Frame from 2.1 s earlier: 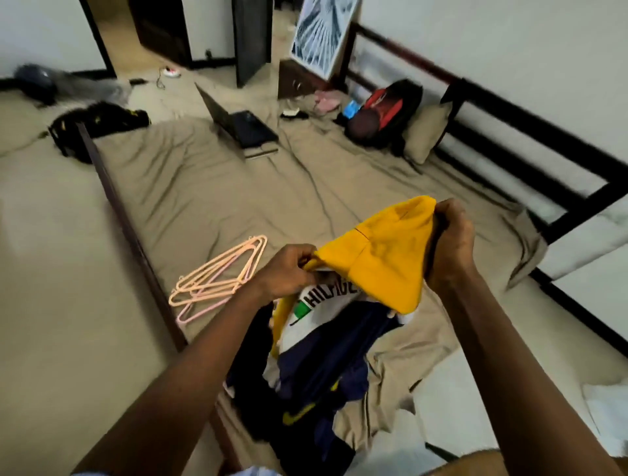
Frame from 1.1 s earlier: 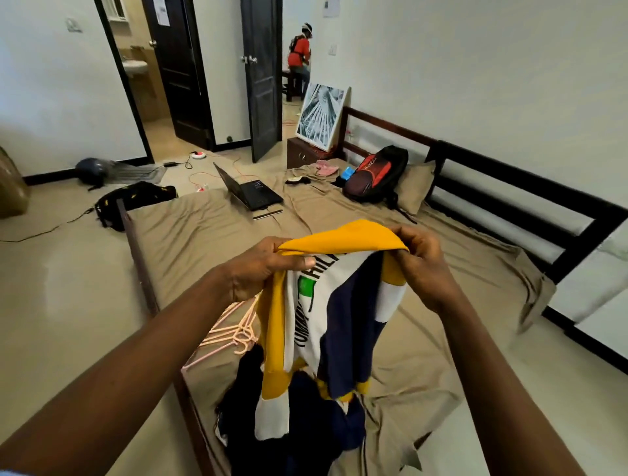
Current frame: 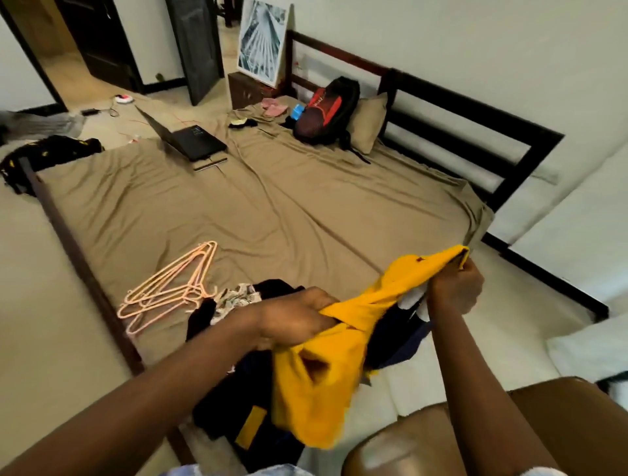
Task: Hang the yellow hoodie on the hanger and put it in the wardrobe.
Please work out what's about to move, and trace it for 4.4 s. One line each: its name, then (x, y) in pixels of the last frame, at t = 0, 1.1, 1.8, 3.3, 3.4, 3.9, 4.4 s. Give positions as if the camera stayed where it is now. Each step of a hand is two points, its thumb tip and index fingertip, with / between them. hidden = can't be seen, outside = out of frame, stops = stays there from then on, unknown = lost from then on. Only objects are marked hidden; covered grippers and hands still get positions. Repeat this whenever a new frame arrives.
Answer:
yellow, white and navy hoodie: (353, 334) (243, 317) (250, 319) (244, 321) (246, 320) (241, 317) (238, 314)
peach plastic hanger: hidden hidden (163, 290) (148, 366) (145, 364) (153, 358) (150, 352)
left hand: (342, 330)/(328, 339) (155, 329)/(158, 325) (160, 286)/(161, 284) (122, 368)/(135, 362) (120, 357)/(130, 359) (127, 361)/(142, 356) (123, 357)/(137, 354)
right hand: (465, 249)/(447, 266) (211, 313)/(225, 302) (218, 319)/(230, 304) (199, 311)/(200, 315) (205, 306)/(205, 311) (198, 317)/(199, 321) (204, 304)/(204, 308)

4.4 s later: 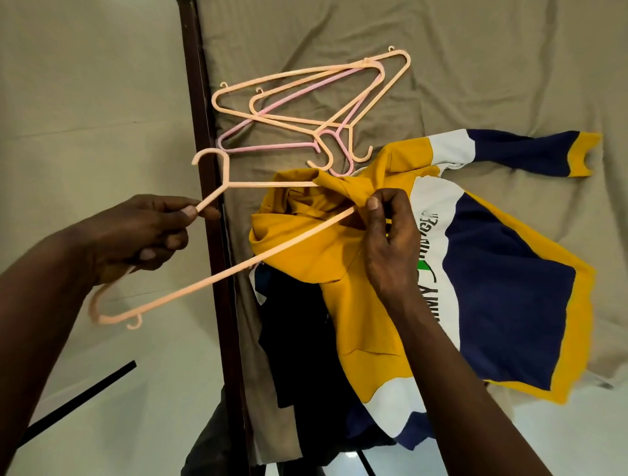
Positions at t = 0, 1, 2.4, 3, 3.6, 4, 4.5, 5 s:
yellow, white and navy hoodie: (437, 270) (435, 262) (445, 242) (427, 253) (403, 259) (370, 263) (366, 250) (377, 263)
peach plastic hanger: (240, 224) (310, 185) (321, 150) (292, 233) (263, 244) (250, 251) (259, 248) (252, 254)
left hand: (193, 208)/(219, 215) (308, 193)/(327, 196) (322, 154)/(338, 166) (299, 253)/(299, 244) (277, 266)/(273, 249) (251, 273)/(254, 263) (219, 240)/(208, 218) (216, 238)/(217, 232)
right hand: (376, 197)/(368, 203) (353, 218)/(352, 218) (328, 319)/(322, 289) (377, 249)/(384, 227) (285, 231)/(280, 218) (251, 218)/(263, 230) (285, 207)/(295, 198) (278, 269)/(277, 238)

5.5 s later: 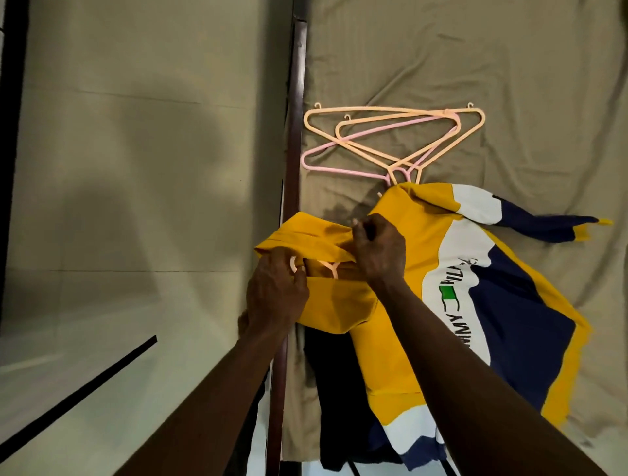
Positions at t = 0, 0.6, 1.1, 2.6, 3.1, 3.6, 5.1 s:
yellow, white and navy hoodie: (446, 299) (473, 342) hidden hidden hidden hidden hidden
peach plastic hanger: (334, 268) (366, 287) hidden hidden hidden hidden hidden
left hand: (300, 261)/(290, 255) (334, 269)/(329, 263) unknown
right hand: (357, 219)/(356, 228) (390, 251)/(379, 213) unknown

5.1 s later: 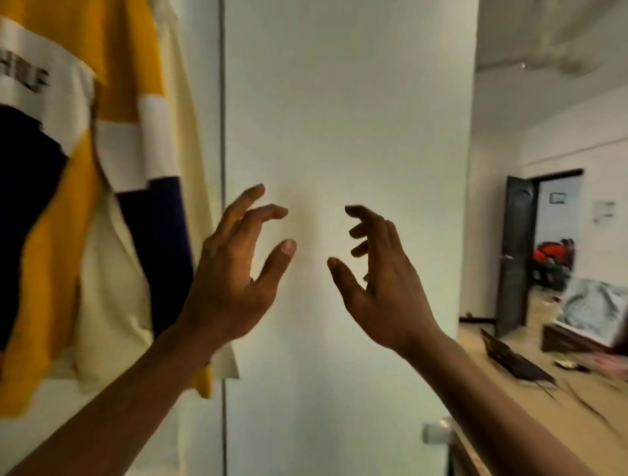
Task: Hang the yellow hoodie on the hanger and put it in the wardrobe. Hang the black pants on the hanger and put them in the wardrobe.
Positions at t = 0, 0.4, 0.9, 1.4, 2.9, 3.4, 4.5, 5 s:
black pants: outside outside outside outside (605, 458) (627, 421) (609, 402) outside
left hand: (290, 240)/(285, 211) outside/(500, 456) outside outside (587, 417)/(604, 421) (592, 375)/(597, 374) (599, 372)/(616, 370) (594, 373)/(596, 358)
right hand: (333, 261)/(354, 206) outside/(563, 467) outside outside outside/(615, 473) outside outside outside

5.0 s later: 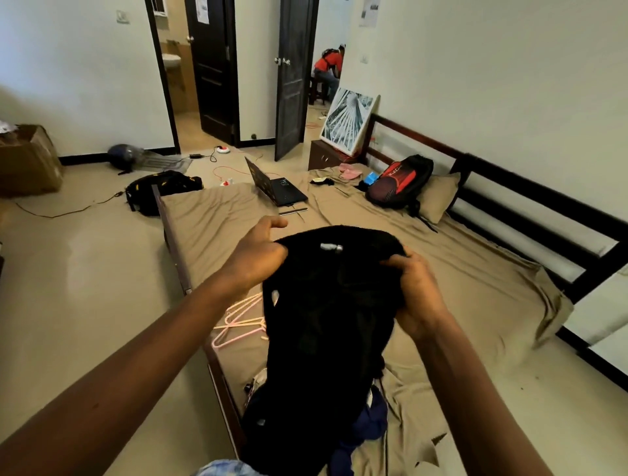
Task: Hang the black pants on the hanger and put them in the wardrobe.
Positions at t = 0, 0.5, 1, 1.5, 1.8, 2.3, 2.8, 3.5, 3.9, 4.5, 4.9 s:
black pants: (324, 339) (322, 349) (346, 358) (376, 348) (370, 335) (360, 371) (366, 383) (387, 379) (369, 403) (387, 404) (399, 393)
left hand: (278, 255)/(288, 224) (280, 243)/(292, 225) (279, 256)/(283, 259) (329, 249)/(321, 261) (337, 246)/(336, 250) (379, 311)/(379, 306) (393, 341)/(404, 326) (432, 337)/(414, 329) (413, 341)/(412, 326) (345, 372)/(344, 384) (363, 384)/(376, 422)
right hand: (380, 270)/(366, 249) (431, 271)/(396, 243) (416, 298)/(423, 294) (481, 272)/(472, 299) (457, 277)/(448, 283) (390, 314)/(387, 311) (403, 338)/(400, 327) (449, 322)/(439, 304) (423, 307)/(397, 318) (464, 333)/(456, 327) (497, 342)/(488, 334)

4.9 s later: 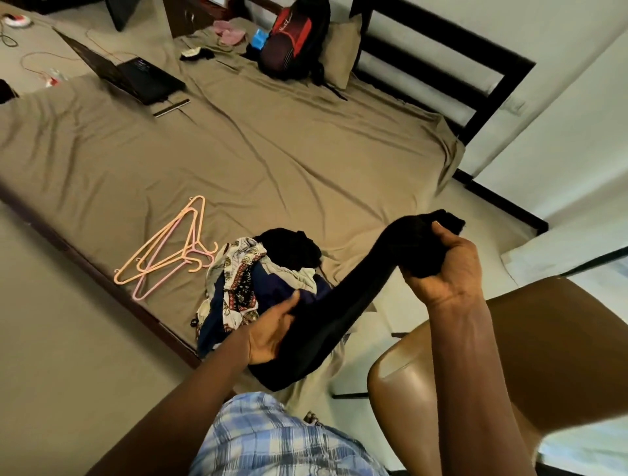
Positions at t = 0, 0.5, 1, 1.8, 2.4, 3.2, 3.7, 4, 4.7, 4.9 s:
black pants: (339, 304) (304, 212) (322, 289) (64, 47) (229, 281) (219, 302) (210, 295) stops
left hand: (303, 297)/(322, 324) (255, 201)/(253, 193) (259, 305)/(271, 292) outside (223, 330)/(214, 325) (221, 336)/(219, 341) (211, 331)/(202, 341) (217, 323)/(217, 325) (210, 320)/(211, 327) (214, 318)/(214, 327)
right hand: (424, 226)/(416, 219) (459, 203)/(448, 191) (401, 189)/(392, 178) outside (335, 303)/(331, 296) (251, 285)/(253, 277) (243, 257)/(247, 262) (244, 255)/(249, 258) (239, 261)/(243, 267) (236, 264)/(242, 274)

